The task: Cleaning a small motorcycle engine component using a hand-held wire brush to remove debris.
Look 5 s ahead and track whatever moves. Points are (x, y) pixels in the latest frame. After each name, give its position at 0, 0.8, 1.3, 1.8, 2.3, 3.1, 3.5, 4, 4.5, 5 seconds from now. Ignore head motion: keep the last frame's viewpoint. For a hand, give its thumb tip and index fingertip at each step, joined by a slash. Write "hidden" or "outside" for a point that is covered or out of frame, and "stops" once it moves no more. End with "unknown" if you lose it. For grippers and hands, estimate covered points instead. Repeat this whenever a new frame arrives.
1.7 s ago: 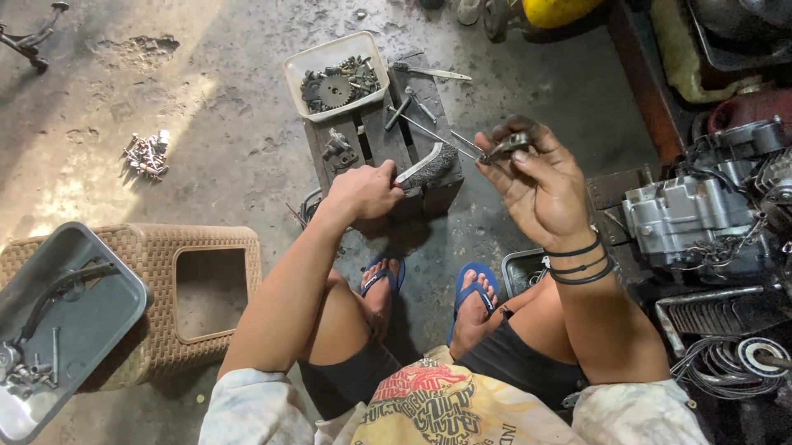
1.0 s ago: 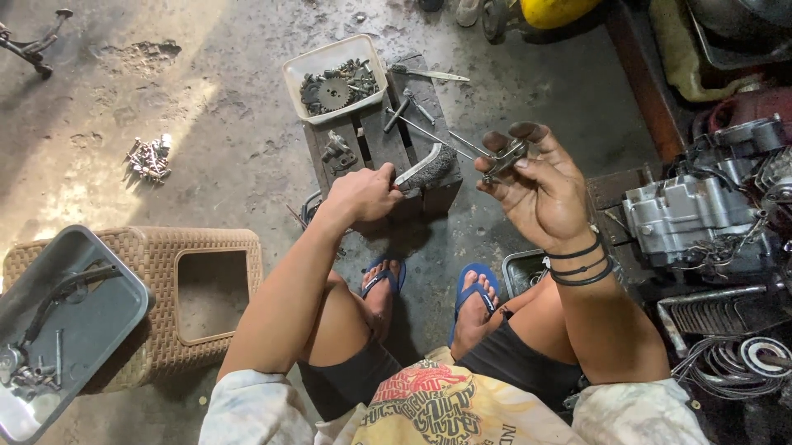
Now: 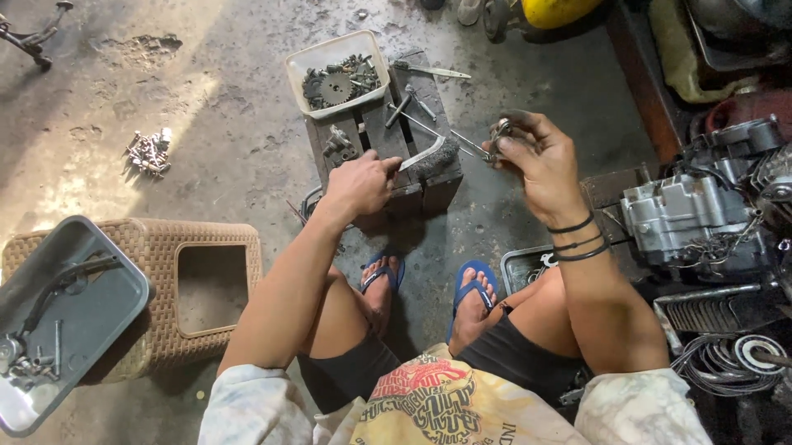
small metal rocker arm: (499, 138) (495, 138) (464, 141) (478, 148) (473, 146) (471, 146) (478, 136) (466, 144) (444, 153) (467, 146)
left hand: (391, 180)/(398, 169) (399, 184)/(409, 173) (398, 172)/(404, 174) (400, 168)/(404, 174) (399, 172)/(401, 180) (398, 173)/(401, 179) (392, 176)/(394, 179) (392, 174)/(392, 184) (390, 173)/(392, 180) (385, 175)/(390, 176)
right hand: (501, 142)/(507, 118) (505, 143)/(503, 118) (467, 150)/(459, 133) (486, 151)/(480, 139) (479, 150)/(473, 139) (479, 153)/(473, 144) (484, 143)/(477, 131) (472, 150)/(465, 139) (450, 158)/(446, 149) (477, 156)/(472, 146)

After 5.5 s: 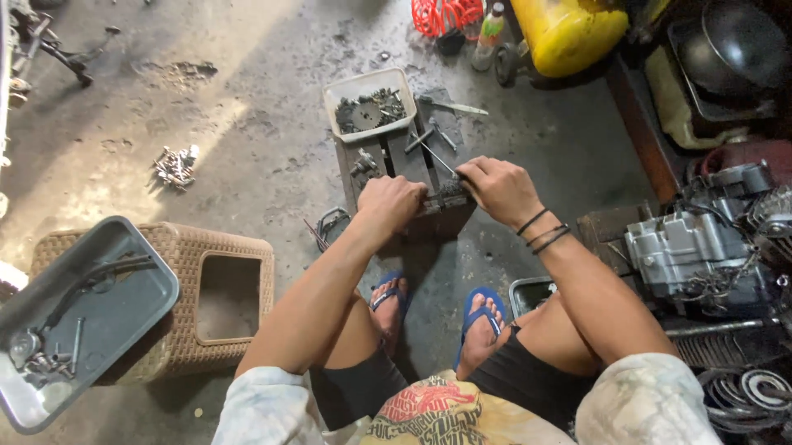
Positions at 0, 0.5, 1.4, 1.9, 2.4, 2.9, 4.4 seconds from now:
small metal rocker arm: (459, 177) (464, 184) (471, 183) (489, 180) (496, 173) (470, 179) (483, 178)
right hand: (464, 182)/(462, 171) (471, 189)/(468, 179) (479, 189)/(472, 178) (500, 185)/(491, 177) (502, 180)/(499, 169) (478, 182)/(471, 171) (489, 184)/(488, 174)

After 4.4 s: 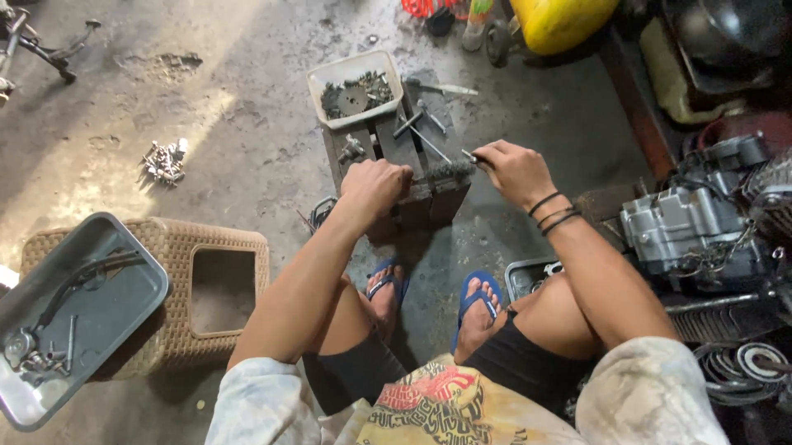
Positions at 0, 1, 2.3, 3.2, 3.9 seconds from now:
small metal rocker arm: (475, 159) (445, 169) (498, 146) (487, 153) (470, 179)
right hand: (481, 166)/(479, 155) (453, 173)/(448, 163) (509, 147)/(502, 121) (486, 164)/(493, 139) (463, 190)/(466, 171)

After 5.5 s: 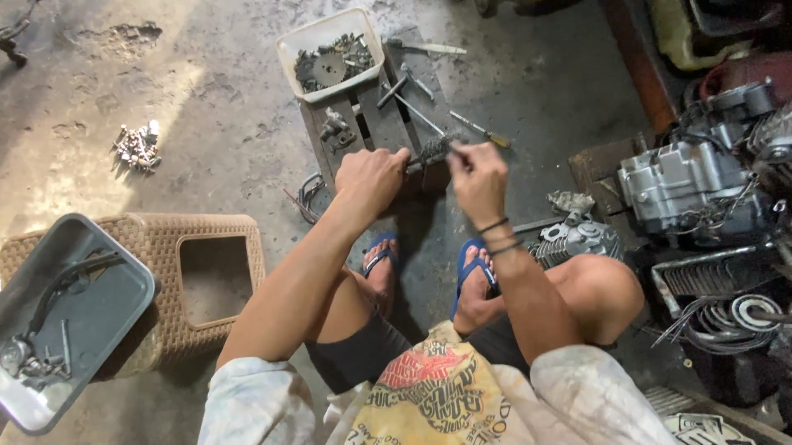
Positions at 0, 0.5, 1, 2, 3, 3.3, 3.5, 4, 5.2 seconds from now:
small metal rocker arm: (458, 151) (459, 150) (450, 160) (459, 148) (465, 148) (463, 148) (473, 151) (475, 150) (466, 153)
right hand: (451, 156)/(452, 149) (452, 153)/(453, 148) (439, 166)/(442, 156) (450, 152)/(452, 147) (457, 151)/(459, 143) (458, 151)/(460, 145) (462, 152)/(465, 145) (466, 151)/(469, 147) (456, 151)/(459, 148)

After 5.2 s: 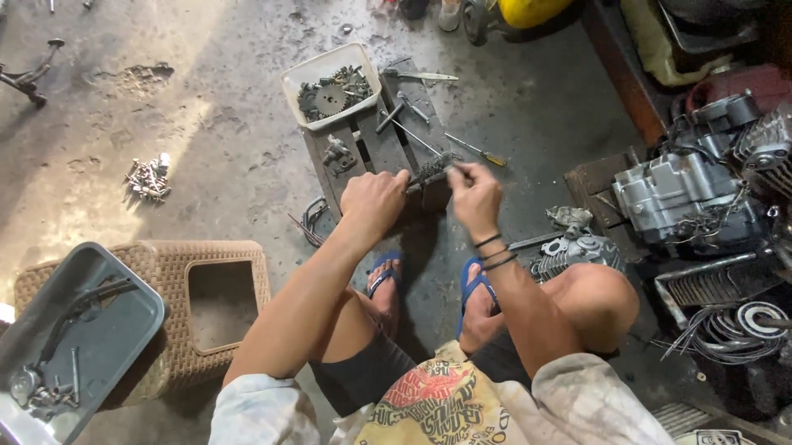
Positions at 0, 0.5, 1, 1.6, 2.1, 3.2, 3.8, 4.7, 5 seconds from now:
right hand: (451, 170)/(453, 168) (457, 166)/(459, 163) (466, 170)/(469, 167) (455, 172)/(459, 169) (452, 173)/(456, 169) (437, 175)/(440, 171) (443, 176)/(446, 173) (448, 167)/(451, 162) (435, 177)/(439, 173)

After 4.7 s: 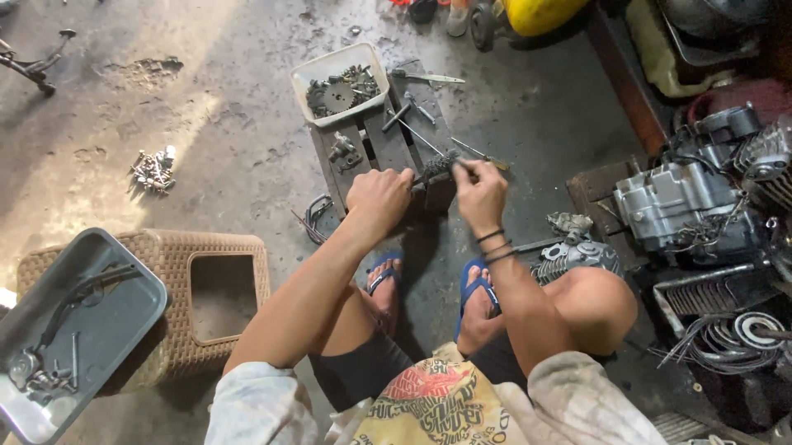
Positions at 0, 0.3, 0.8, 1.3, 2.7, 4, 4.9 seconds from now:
small metal rocker arm: (465, 167) (454, 175) (458, 170) (474, 176) (475, 181) (474, 178) (470, 184)
left hand: (399, 187)/(399, 186) (400, 190)/(399, 189) (400, 183)/(400, 184) (396, 188)/(397, 188) (391, 188)/(396, 186) (448, 183)/(454, 166) (461, 200)/(461, 178)
right hand: (456, 168)/(459, 163) (443, 177)/(447, 173) (450, 173)/(453, 170) (488, 174)/(484, 173) (485, 184)/(483, 176) (480, 185)/(498, 173) (477, 190)/(493, 177)

